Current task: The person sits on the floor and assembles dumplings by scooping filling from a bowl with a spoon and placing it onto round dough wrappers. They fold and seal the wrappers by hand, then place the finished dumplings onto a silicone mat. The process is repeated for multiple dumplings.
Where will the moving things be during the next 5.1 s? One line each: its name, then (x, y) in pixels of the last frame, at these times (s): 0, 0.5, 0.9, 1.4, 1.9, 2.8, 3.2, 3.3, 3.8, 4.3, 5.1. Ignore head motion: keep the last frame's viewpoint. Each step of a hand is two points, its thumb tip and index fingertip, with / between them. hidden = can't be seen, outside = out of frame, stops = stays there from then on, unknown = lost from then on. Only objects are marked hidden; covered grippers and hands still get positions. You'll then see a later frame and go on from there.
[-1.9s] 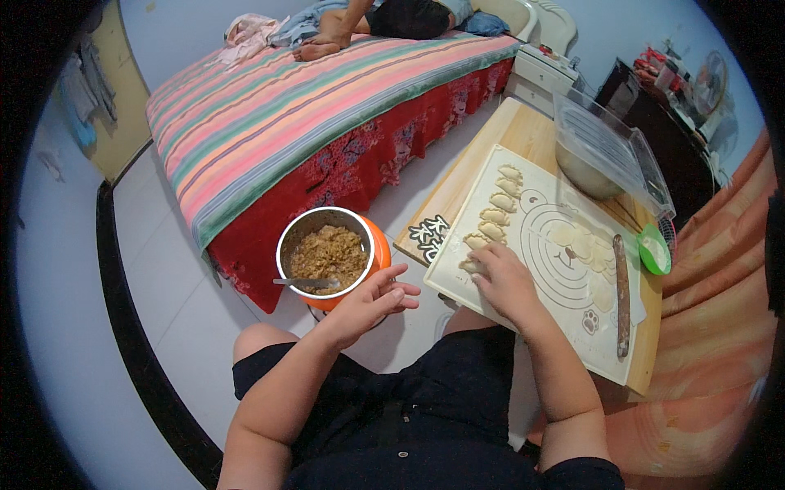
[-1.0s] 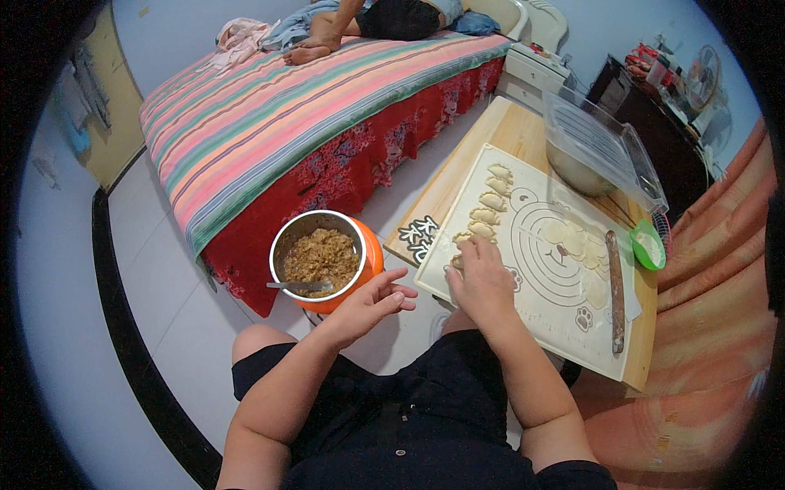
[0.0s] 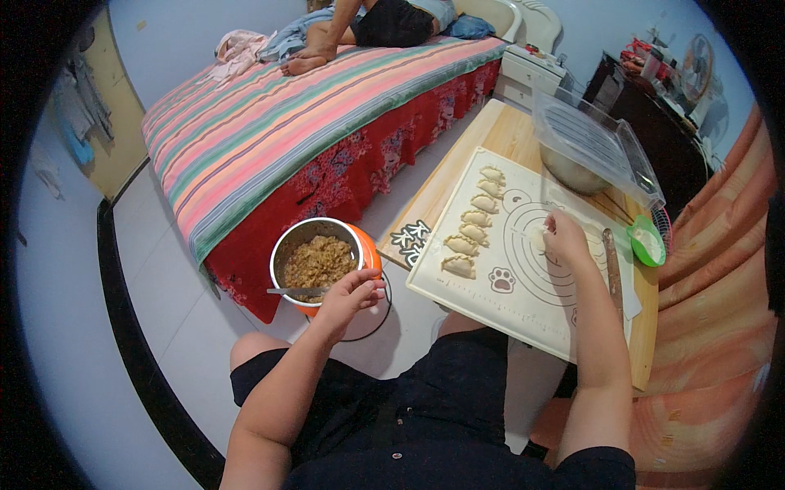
metal spoon: (298, 292) (298, 292) (298, 292) (298, 292) (298, 292) (298, 292) (298, 292) (295, 291) (297, 270) (293, 282) (286, 268)
round dough wrapper: (540, 239) (534, 257) (534, 257) (528, 252) (484, 255) (326, 303) (342, 266) (346, 260) (348, 250) stops
left hand: (373, 281)/(377, 272) (378, 283)/(385, 273) (375, 284)/(382, 275) (371, 287)/(377, 276) (356, 301)/(373, 297) (330, 315)/(328, 290) (267, 292)/(247, 284) (271, 288)/(262, 285) (298, 273)/(299, 270) (287, 288)/(292, 288) (272, 274)/(280, 277)
right hand: (548, 236)/(549, 227) (489, 279)/(492, 270) (482, 276)/(484, 271) (535, 256)/(536, 242) (497, 255)/(500, 245) (334, 274)/(316, 274) (357, 250)/(344, 251) (365, 244)/(351, 246) (364, 247)/(357, 243) (364, 249)/(355, 248) (370, 242)/(358, 245)

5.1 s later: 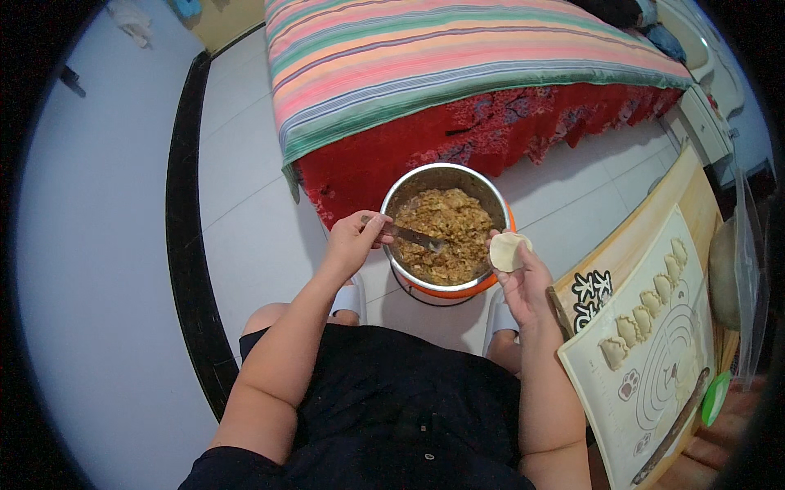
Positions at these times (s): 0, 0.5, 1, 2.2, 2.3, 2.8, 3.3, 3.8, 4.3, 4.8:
metal spoon: (412, 236) (413, 253) (426, 260) (432, 265) (433, 265) (437, 263) (435, 230) (459, 250) (454, 245) (407, 252)
round dough wrapper: (509, 252) (505, 253) (504, 252) (502, 253) (505, 253) (520, 251) (512, 255) (494, 256) (489, 257) (486, 258)
left hand: (381, 217)/(388, 223) (392, 237)/(393, 238) (404, 245)/(409, 248) (401, 248)/(408, 252) (400, 247)/(407, 252) (402, 249)/(409, 251) (389, 223)/(401, 223) (407, 257)/(420, 247) (378, 222)/(391, 224) (383, 244)/(388, 239)
right hand: (524, 240)/(505, 232) (520, 240)/(503, 231) (519, 239)/(502, 232) (516, 240)/(501, 232) (519, 240)/(504, 232) (537, 240)/(521, 232) (533, 243)/(513, 235) (522, 239)/(492, 231) (516, 239)/(484, 235) (514, 241)/(484, 237)

